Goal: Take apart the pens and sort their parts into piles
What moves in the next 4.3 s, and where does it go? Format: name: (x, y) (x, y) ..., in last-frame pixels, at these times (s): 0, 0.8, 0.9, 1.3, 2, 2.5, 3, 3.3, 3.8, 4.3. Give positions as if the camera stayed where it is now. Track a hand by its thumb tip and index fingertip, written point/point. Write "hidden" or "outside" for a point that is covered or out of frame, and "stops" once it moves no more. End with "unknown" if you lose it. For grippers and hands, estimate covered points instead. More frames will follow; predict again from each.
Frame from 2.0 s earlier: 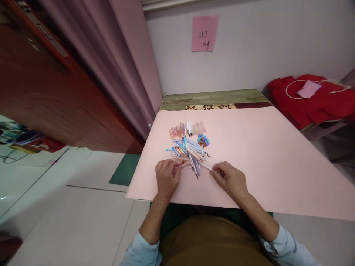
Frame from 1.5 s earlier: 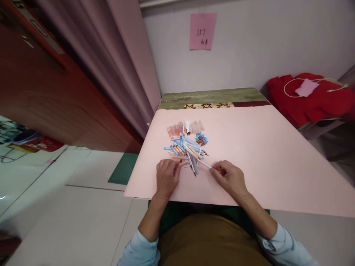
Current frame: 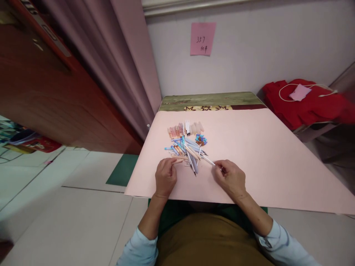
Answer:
white pen refill: (209, 160) (204, 167) (204, 167) (222, 149) (216, 143) (212, 144) (209, 146) (208, 146) (208, 147) (207, 150)
beige pen barrel: (178, 161) (177, 162) (176, 162) (188, 151) (186, 149) (175, 150) (183, 157) (184, 157) (188, 159) (195, 159)
left hand: (172, 166)/(177, 161) (174, 167)/(175, 163) (173, 166)/(173, 163) (187, 157)/(188, 151) (185, 155)/(185, 151) (178, 154)/(179, 155) (189, 157)/(186, 154) (190, 158)/(187, 155) (193, 160)/(191, 156) (198, 162)/(198, 157)
right hand: (219, 167)/(216, 166) (210, 170)/(211, 170) (211, 169)/(211, 170) (224, 149)/(223, 150) (220, 139)/(223, 138) (218, 140)/(220, 143) (215, 143)/(215, 144) (214, 143)/(214, 145) (213, 143)/(213, 146) (212, 144)/(212, 147)

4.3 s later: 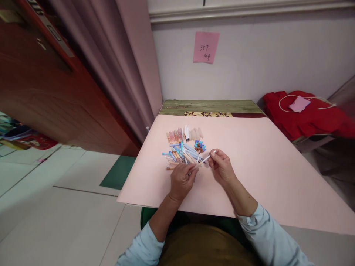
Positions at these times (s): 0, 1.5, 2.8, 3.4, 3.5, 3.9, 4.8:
beige pen barrel: (194, 168) (209, 163) stops
left hand: (196, 171)/(197, 166) (182, 164)/(184, 161) (177, 162)/(179, 161) (174, 162)/(176, 159) (169, 161)/(169, 156) (168, 161)/(169, 158) (167, 162)/(170, 159)
right hand: (211, 153)/(211, 155) (209, 155)/(211, 159) (221, 152)/(216, 157) (219, 152)/(216, 157) (216, 153)/(215, 156) (195, 165)/(192, 161) (200, 159)/(199, 158)

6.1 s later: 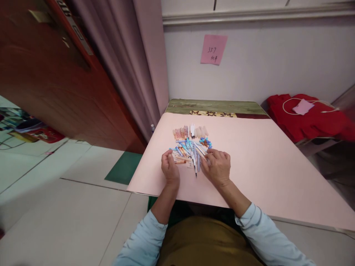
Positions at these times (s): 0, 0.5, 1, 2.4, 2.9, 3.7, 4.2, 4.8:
beige pen barrel: (201, 155) (206, 171) (206, 170) hidden hidden hidden hidden hidden
short beige pen grip section: hidden hidden hidden (179, 154) (176, 154) (176, 155) (167, 158) (183, 162)
left hand: (170, 155)/(172, 152) (170, 155)/(172, 152) (171, 155)/(172, 151) (177, 153)/(177, 151) (172, 151)/(175, 152) (175, 153)/(177, 151) (166, 156)/(167, 155) (183, 162)/(182, 160)
right hand: (204, 157)/(206, 158) (210, 175)/(214, 179) (210, 169)/(211, 167) (196, 155)/(195, 154) (194, 167)/(193, 167) (191, 167)/(191, 170) (201, 157)/(199, 155) (193, 163)/(193, 162)

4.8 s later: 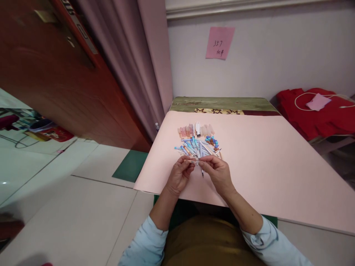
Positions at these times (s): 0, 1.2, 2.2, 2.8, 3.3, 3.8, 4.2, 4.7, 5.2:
short beige pen grip section: (189, 161) (167, 156) (168, 155) (160, 153) (169, 152) (191, 159) (198, 162) (203, 165) (207, 170)
left hand: (189, 161)/(188, 159) (165, 153)/(168, 151) (164, 154)/(166, 152) (155, 153)/(157, 151) (165, 151)/(166, 150) (186, 156)/(186, 155) (195, 159)/(193, 157) (200, 163)/(198, 161) (206, 167)/(205, 166)
right hand: (200, 162)/(200, 162) (197, 162)/(197, 163) (180, 155)/(182, 153) (198, 155)/(199, 157) (205, 159)/(206, 159) (207, 163)/(207, 163) (213, 168)/(210, 167) (216, 171)/(209, 167) (214, 172)/(215, 163)

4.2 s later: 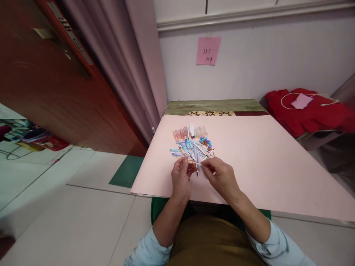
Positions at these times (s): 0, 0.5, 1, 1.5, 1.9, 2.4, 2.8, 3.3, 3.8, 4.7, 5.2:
short beige pen grip section: (191, 162) (196, 164) (200, 169) (198, 172) (192, 169) (175, 164) (148, 165) (156, 164) (189, 163) (201, 169) (202, 169)
left hand: (188, 159)/(187, 158) (193, 162)/(191, 161) (198, 166)/(198, 165) (195, 169)/(196, 169) (189, 167)/(190, 167) (171, 163)/(173, 163) (144, 164)/(146, 164) (153, 164)/(153, 163) (185, 161)/(187, 162) (199, 163)/(199, 163) (200, 167)/(200, 167)
right hand: (204, 166)/(202, 166) (208, 169)/(201, 166) (205, 170)/(206, 162) (201, 170)/(200, 169) (199, 169)/(200, 165) (190, 161)/(189, 162) (169, 156)/(170, 157) (172, 156)/(172, 157) (199, 166)/(199, 168) (206, 173)/(207, 176) (206, 173)/(206, 171)

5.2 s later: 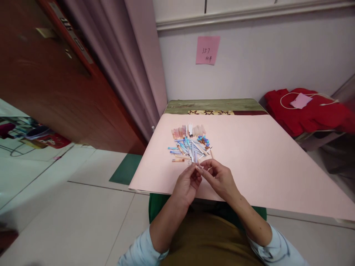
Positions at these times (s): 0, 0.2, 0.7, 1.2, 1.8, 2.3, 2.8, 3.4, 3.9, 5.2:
beige pen barrel: (211, 154) (211, 154) (211, 154) (211, 154) (211, 154) (211, 154) (211, 154) (211, 154) (212, 153) (201, 135)
short beige pen grip section: (197, 166) (193, 165) (182, 162) (193, 168) (181, 162) (178, 163) (178, 163) (179, 163) (184, 154) (186, 131)
left hand: (196, 164)/(196, 164) (190, 163)/(192, 163) (179, 162)/(180, 162) (192, 168)/(193, 166) (178, 161)/(179, 159) (177, 163)/(177, 161) (178, 164)/(177, 162) (179, 164)/(178, 161) (181, 156)/(182, 154) (184, 131)/(185, 130)
right hand: (201, 170)/(201, 169) (207, 165)/(205, 164) (215, 164)/(215, 167) (199, 172)/(200, 174) (209, 168)/(210, 172) (209, 170)/(209, 173) (210, 169)/(210, 172) (220, 165)/(218, 168) (214, 159)/(218, 161) (203, 138)/(202, 136)

